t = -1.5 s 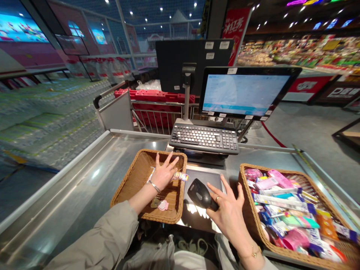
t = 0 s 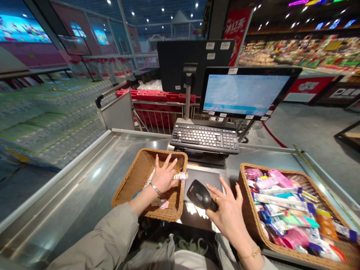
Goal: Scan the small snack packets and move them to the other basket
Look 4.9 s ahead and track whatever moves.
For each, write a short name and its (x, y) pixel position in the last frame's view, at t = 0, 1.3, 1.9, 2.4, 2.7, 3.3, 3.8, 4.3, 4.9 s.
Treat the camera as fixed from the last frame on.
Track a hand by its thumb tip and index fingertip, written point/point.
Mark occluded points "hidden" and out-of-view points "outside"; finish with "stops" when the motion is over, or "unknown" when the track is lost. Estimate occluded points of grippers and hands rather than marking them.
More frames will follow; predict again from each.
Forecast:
black handheld barcode scanner: (200, 195) (203, 179) (204, 180) (205, 180) stops
small candy tube with yellow cap: (181, 176) (186, 156) (186, 157) stops
left hand: (178, 179)/(175, 177) (188, 162)/(183, 165) (188, 162)/(183, 166) (188, 163)/(183, 167) (187, 162)/(183, 166) (187, 162)/(182, 166) (188, 163)/(183, 166) (188, 164)/(183, 166) (185, 162)/(184, 158)
right hand: (212, 207)/(205, 199) (209, 192)/(206, 183) (208, 192)/(207, 184) (211, 194)/(208, 183) (211, 194)/(207, 184) (210, 194)/(206, 184) (214, 195)/(208, 179) (205, 192)/(205, 182) (208, 193)/(207, 184)

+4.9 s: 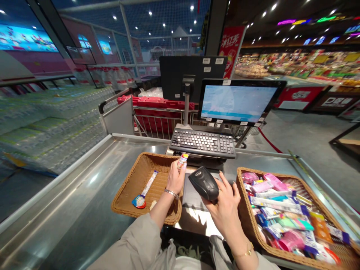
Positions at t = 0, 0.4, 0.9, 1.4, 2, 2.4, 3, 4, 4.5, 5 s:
black handheld barcode scanner: (204, 184) (205, 184) (206, 184) (211, 182) (225, 185) (258, 197) (305, 224) outside (310, 221) (232, 190)
small candy tube with yellow cap: (182, 160) (182, 161) (183, 159) (190, 159) (201, 159) (221, 162) (244, 177) (298, 202) stops
left hand: (184, 165)/(183, 161) (183, 163)/(183, 167) (186, 163)/(185, 162) (191, 164)/(190, 160) (204, 163)/(203, 160) (221, 165)/(222, 161) (241, 174)/(249, 173) (304, 200)/(310, 191) (258, 183)/(263, 174) (186, 175)/(189, 168)
right hand: (206, 195)/(205, 186) (206, 196)/(205, 186) (208, 195)/(208, 186) (215, 193)/(213, 183) (226, 197)/(226, 186) (251, 205)/(255, 197) (292, 228)/(304, 222) outside (296, 226)/(310, 217) (233, 201)/(231, 190)

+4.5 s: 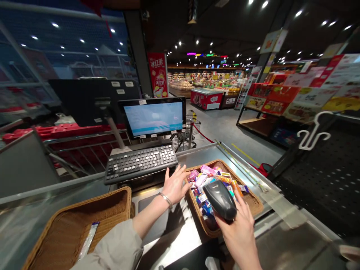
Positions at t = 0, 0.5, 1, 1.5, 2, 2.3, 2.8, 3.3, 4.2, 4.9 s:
black handheld barcode scanner: (220, 200) (172, 204) (146, 224) (144, 228) (149, 225) (150, 223) (153, 222) (156, 220) (157, 213) (156, 215)
pink and cream flat snack packet: hidden outside outside outside outside (117, 241) (116, 241) (114, 238) (121, 204) (123, 203)
left hand: (191, 184)/(192, 174) (125, 215)/(129, 203) (86, 256)/(91, 242) outside/(107, 264) outside/(117, 267) (115, 240)/(114, 237) (113, 257)/(113, 238) (110, 245)/(110, 237) (115, 213)/(115, 197) (119, 210)/(119, 200)
right hand: (215, 210)/(221, 196) (175, 216)/(171, 205) (149, 235)/(149, 228) (147, 239)/(146, 230) (152, 237)/(151, 228) (152, 235)/(152, 227) (156, 233)/(155, 226) (159, 231)/(158, 225) (162, 224)/(158, 217) (162, 225)/(157, 215)

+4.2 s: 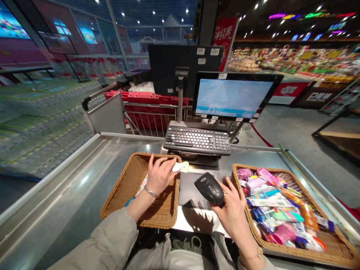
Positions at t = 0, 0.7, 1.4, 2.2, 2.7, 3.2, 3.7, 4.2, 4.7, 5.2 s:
black handheld barcode scanner: (210, 189) (209, 190) (209, 190) (224, 193) (247, 199) (278, 213) (345, 244) (311, 223) (245, 192) (204, 186)
pink and cream flat snack packet: (181, 167) (184, 166) (185, 166) (198, 165) (215, 166) (236, 172) (270, 186) (260, 198) stops
left hand: (176, 171)/(177, 159) (179, 171)/(181, 162) (180, 170)/(182, 163) (192, 168)/(196, 161) (211, 168)/(215, 161) (232, 172)/(238, 166) (270, 191)/(276, 182) (251, 181)/(253, 165) (201, 174)/(201, 162) (160, 176)/(160, 166)
right hand: (214, 201)/(211, 193) (214, 201)/(210, 191) (215, 203)/(210, 193) (228, 205)/(224, 195) (248, 211)/(247, 207) (274, 222)/(277, 218) (330, 247)/(332, 242) (302, 229)/(305, 224) (243, 202)/(245, 196) (205, 197)/(205, 194)

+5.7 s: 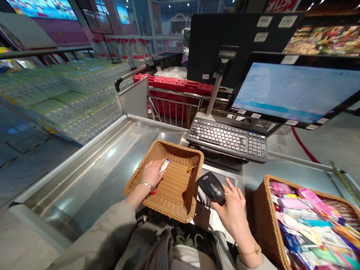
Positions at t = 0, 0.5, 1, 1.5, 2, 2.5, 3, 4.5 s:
black handheld barcode scanner: (212, 187) (208, 185) (213, 185) (219, 185) (218, 186) (221, 190) (220, 192) (238, 206)
long white and blue stick packet: (164, 167) (164, 167) (158, 177) (175, 171) (178, 174) (177, 173) (183, 165) (212, 167)
left hand: (165, 170)/(165, 161) (162, 172)/(160, 168) (168, 167)/(168, 170) (170, 171)/(169, 169) (174, 179)/(173, 171) (174, 172)/(172, 169) (176, 165)/(175, 164) (203, 168)/(200, 167)
right hand: (213, 198)/(212, 195) (209, 195)/(209, 191) (215, 194)/(215, 195) (220, 195)/(220, 193) (220, 195)/(220, 193) (221, 199)/(222, 198) (222, 203)/(221, 196) (243, 222)/(240, 210)

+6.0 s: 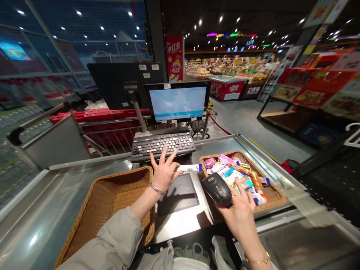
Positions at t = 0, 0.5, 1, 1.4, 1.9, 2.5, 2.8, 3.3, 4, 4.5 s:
black handheld barcode scanner: (217, 190) (239, 195) (260, 202) (258, 199) (212, 186) (172, 193) (167, 195) (165, 196) (170, 194) (169, 195)
long white and blue stick packet: (189, 168) (207, 170) (225, 173) (231, 178) stops
egg-shaped red, white and blue candy pack: (102, 240) (102, 240) (102, 240) (102, 240) (102, 240) (102, 240) (102, 240) (102, 240) (108, 236) (119, 207)
left hand: (181, 170)/(178, 168) (202, 170)/(199, 167) (222, 172)/(219, 168) (227, 171)/(225, 158) (176, 174)/(175, 164) (126, 197)/(125, 188) (116, 206)/(116, 196) (111, 234)/(117, 225) (113, 240)/(117, 234) (130, 213)/(129, 203)
right hand: (219, 199)/(219, 194) (236, 202)/(239, 197) (256, 209)/(259, 206) (254, 206)/(258, 202) (213, 196)/(213, 189) (174, 203)/(175, 200) (168, 204)/(170, 200) (166, 206)/(169, 202) (171, 204)/(172, 198) (171, 204)/(171, 199)

